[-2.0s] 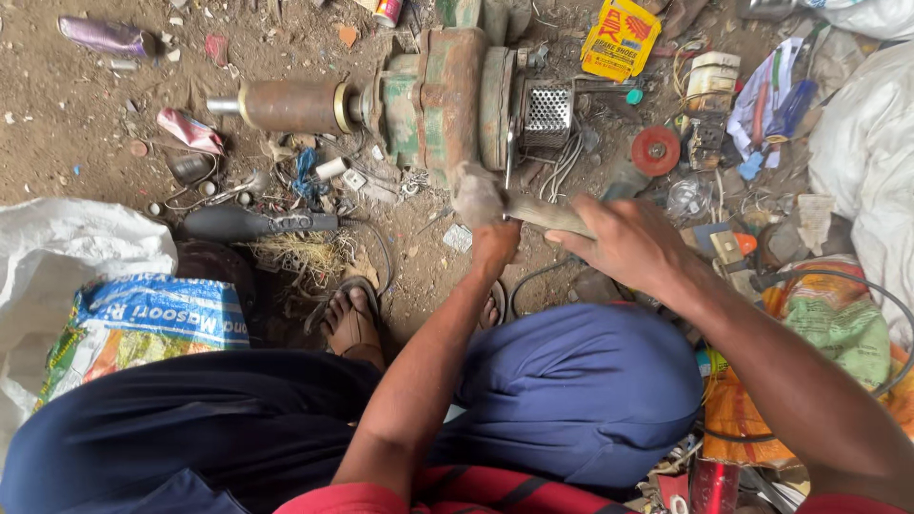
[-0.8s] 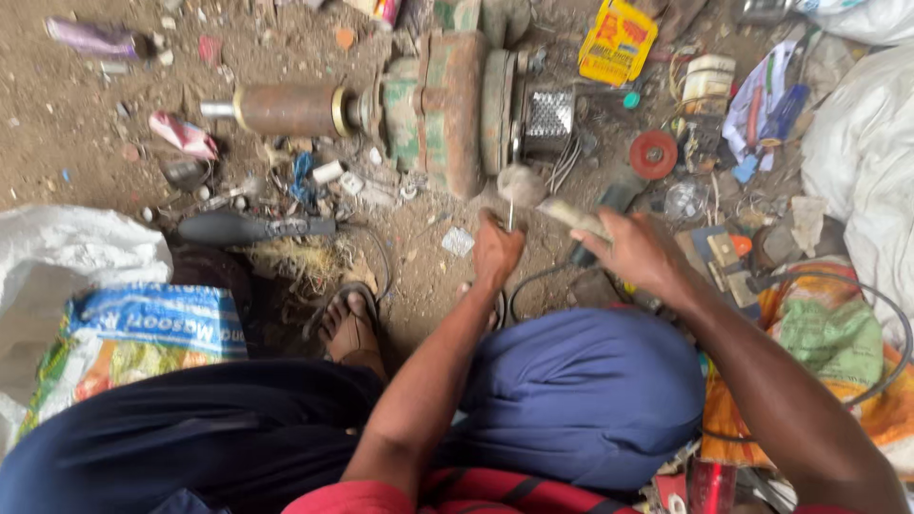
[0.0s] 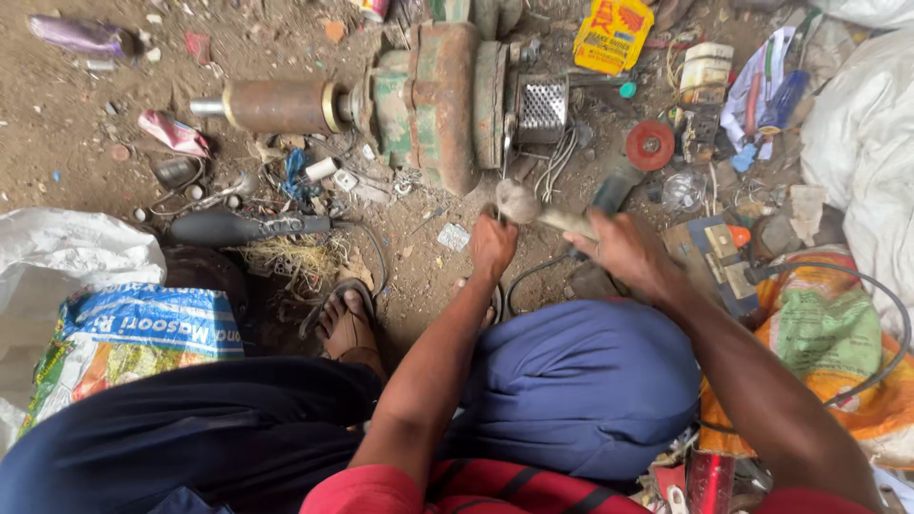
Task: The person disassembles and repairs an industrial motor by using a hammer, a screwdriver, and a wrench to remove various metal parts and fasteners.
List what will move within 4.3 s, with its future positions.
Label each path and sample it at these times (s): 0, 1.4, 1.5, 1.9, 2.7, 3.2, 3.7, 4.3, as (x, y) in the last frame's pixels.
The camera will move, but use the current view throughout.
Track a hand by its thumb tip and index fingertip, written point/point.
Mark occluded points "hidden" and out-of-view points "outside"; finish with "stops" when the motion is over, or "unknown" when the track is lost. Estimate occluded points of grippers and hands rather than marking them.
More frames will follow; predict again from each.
wooden-handled hammer: (557, 218) (575, 258) (575, 258) (575, 258) (575, 258) (575, 258) (611, 62) (524, 70)
steel open-ended wrench: (503, 186) (490, 208) (490, 207) (532, 218) (501, 130) (530, 130) (499, 133) (513, 133)
left hand: (514, 218)/(498, 208) (501, 227)/(482, 216) (502, 231)/(484, 223) (535, 234)/(525, 229) (480, 115)/(469, 129) (472, 129)/(462, 135) (447, 85)/(433, 97) (428, 86)/(424, 96)
right hand: (566, 239)/(591, 228) (589, 269)/(597, 274) (593, 266)/(602, 272) (592, 263)/(599, 268) (576, 263)/(582, 267) (589, 274)/(592, 275) (649, 118)/(654, 138) (562, 76)/(588, 106)

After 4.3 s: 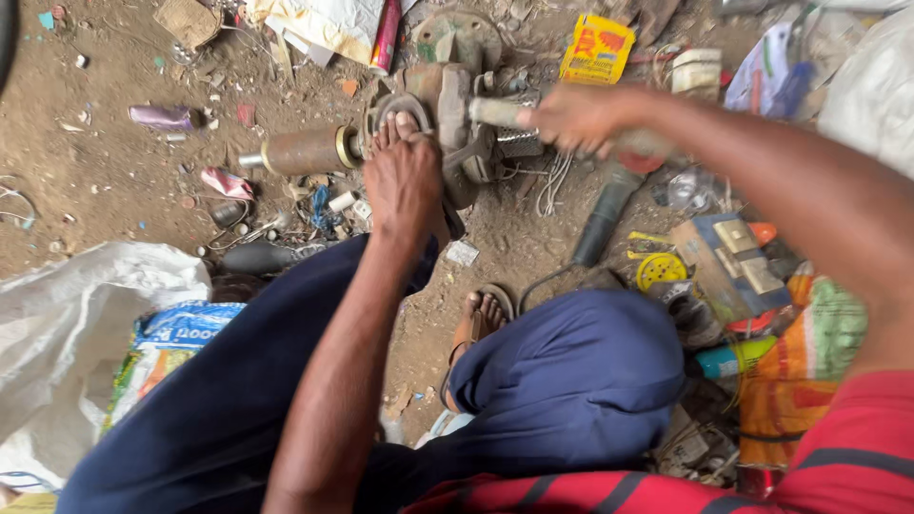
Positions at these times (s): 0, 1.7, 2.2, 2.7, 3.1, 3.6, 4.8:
wooden-handled hammer: (503, 114) hidden (535, 122) (539, 202) (528, 245) (510, 257) (467, 273)
steel open-ended wrench: (454, 157) (482, 187) (484, 198) (480, 220) (555, 205) (555, 205) (509, 183)
left hand: (408, 131)/(407, 140) (483, 218)/(466, 236) (488, 236)/(476, 250) (488, 250)/(477, 260) (505, 265)/(464, 254) (484, 232)/(477, 229) (380, 138)/(369, 106)
right hand: (527, 114)/(557, 139) (558, 88)/(591, 82) (560, 166)/(584, 153) (560, 227)/(586, 220) (549, 264)/(568, 251) (515, 270)/(524, 270) (524, 210)/(521, 203)

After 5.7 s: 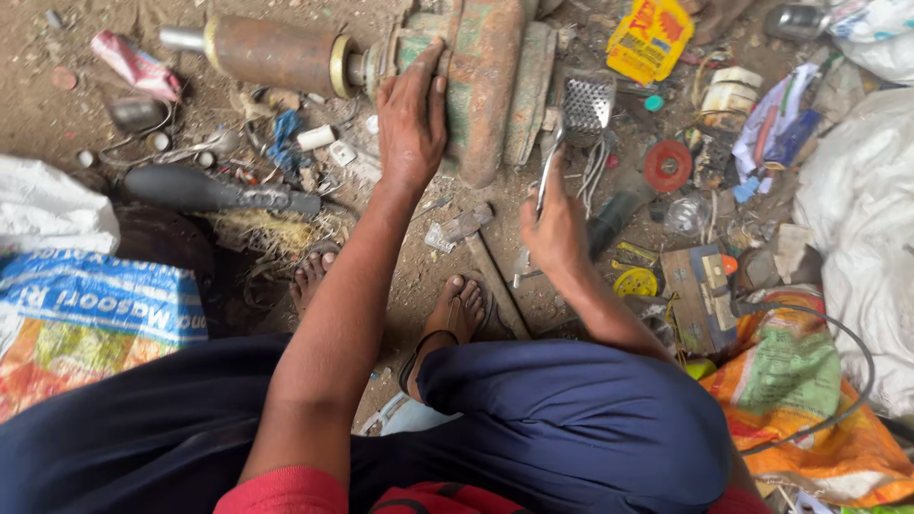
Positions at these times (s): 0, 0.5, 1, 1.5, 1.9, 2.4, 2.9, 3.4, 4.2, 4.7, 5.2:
wooden-handled hammer: (488, 267) (488, 267) (488, 267) (488, 267) (555, 224) (745, 103) (709, 71) (740, 122) (641, 204) (624, 239) (610, 243)
steel open-ended wrench: (541, 197) (559, 189) (552, 197) (541, 193) (539, 174) (532, 179) (529, 181) (528, 188) (518, 199) (512, 218) (523, 205)
left hand: (435, 79)/(433, 41) (439, 76)/(437, 38) (501, 145)/(482, 132) (560, 197)/(554, 192) (559, 203)/(563, 206) (548, 210)/(560, 213) (540, 205)/(551, 213) (536, 215)/(543, 222) (526, 231)/(535, 232) (528, 228)/(507, 227) (511, 236)/(491, 230)
right hand: (531, 195)/(566, 142) (550, 166)/(562, 142) (545, 164)/(547, 135) (512, 269)/(521, 262) (510, 267)/(517, 256) (717, 145)/(716, 130) (679, 122)/(697, 103) (665, 150)/(669, 133) (618, 214)/(648, 195) (599, 241)/(631, 232) (592, 252)/(616, 248)

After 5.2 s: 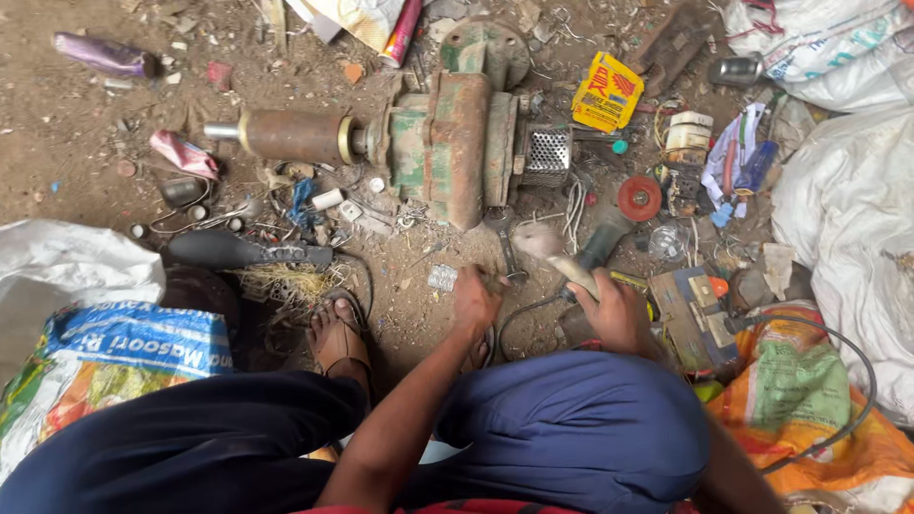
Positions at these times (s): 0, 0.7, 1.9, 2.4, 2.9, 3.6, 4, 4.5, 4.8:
wooden-handled hammer: (567, 267) (447, 283) stops
steel open-ended wrench: (507, 250) (507, 250) (553, 225) (573, 180) (545, 135) (552, 119) (550, 130) (547, 186) (554, 169)
left hand: (501, 282)/(483, 278) (362, 232)/(355, 214) (476, 239)/(484, 227) (520, 224)/(514, 190) (480, 172)/(471, 146) (465, 184)/(453, 155) stops
right hand: (571, 288)/(594, 284) (469, 288)/(474, 287) (559, 228)/(558, 191) (572, 138)/(567, 189) (528, 131)/(543, 137) (534, 97)/(556, 129) (520, 129)/(533, 135) (525, 183)/(536, 179) (537, 172)/(542, 169)

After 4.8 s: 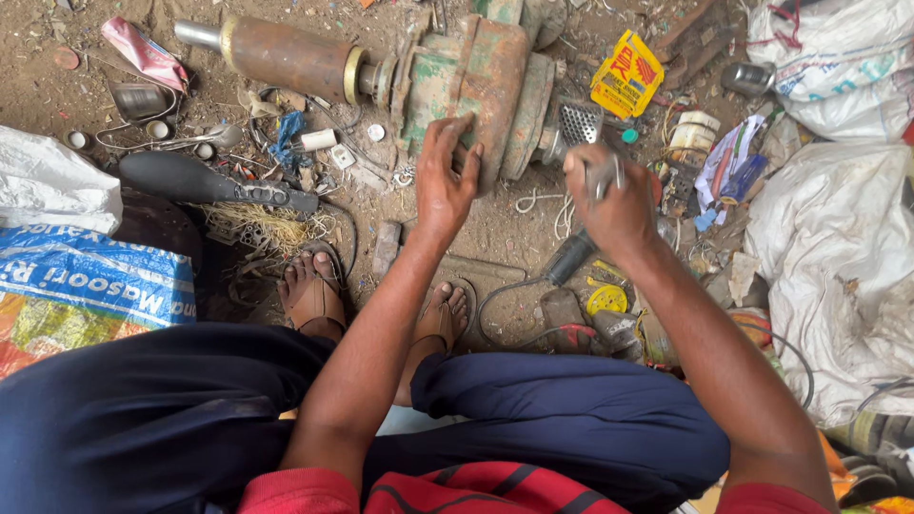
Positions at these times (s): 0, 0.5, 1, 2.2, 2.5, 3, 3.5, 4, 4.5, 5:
wooden-handled hammer: (451, 261) (451, 261) (451, 261) (464, 274) (489, 276) (706, 88) (604, 167) (540, 238) (500, 244) (500, 244)
steel open-ended wrench: (588, 163) (593, 158) (577, 169) (546, 215) (575, 174) (541, 162) (554, 227) (553, 215) (557, 74) (576, 184)
left hand: (478, 152)/(470, 117) (475, 153)/(467, 118) (476, 153)/(466, 118) (537, 230)/(547, 214) (583, 157)/(564, 174) (548, 152)/(527, 178) (577, 235)/(552, 236) (565, 228)/(546, 226) (597, 67)/(565, 56) (486, 87)/(472, 32)
right hand: (569, 163)/(573, 159) (576, 148)/(580, 152) (562, 160)/(567, 160) (475, 288)/(474, 269) (520, 307)/(522, 291) (726, 142)/(711, 177) (632, 219)/(641, 230) (531, 283)/(537, 281) (527, 124)/(538, 85) (566, 185)/(556, 179)

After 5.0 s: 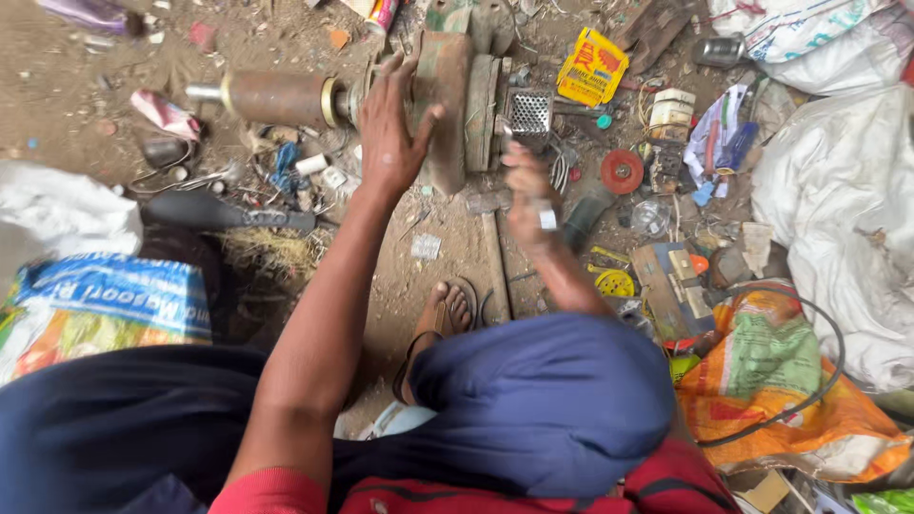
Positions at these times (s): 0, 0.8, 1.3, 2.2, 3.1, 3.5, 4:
steel open-ended wrench: (528, 178) (541, 63) (531, 82) (541, 80) (524, 226) (555, 76) (527, 76)
left hand: (434, 105)/(412, 61) (449, 109)/(406, 53) (451, 106)/(406, 51) (444, 100)/(429, 53) stops
right hand: (518, 180)/(510, 177) (537, 1)/outside (526, 7)/(523, 11) (527, 73)/(526, 76) (537, 216)/(526, 226) outside/(580, 3) outside/(517, 10)

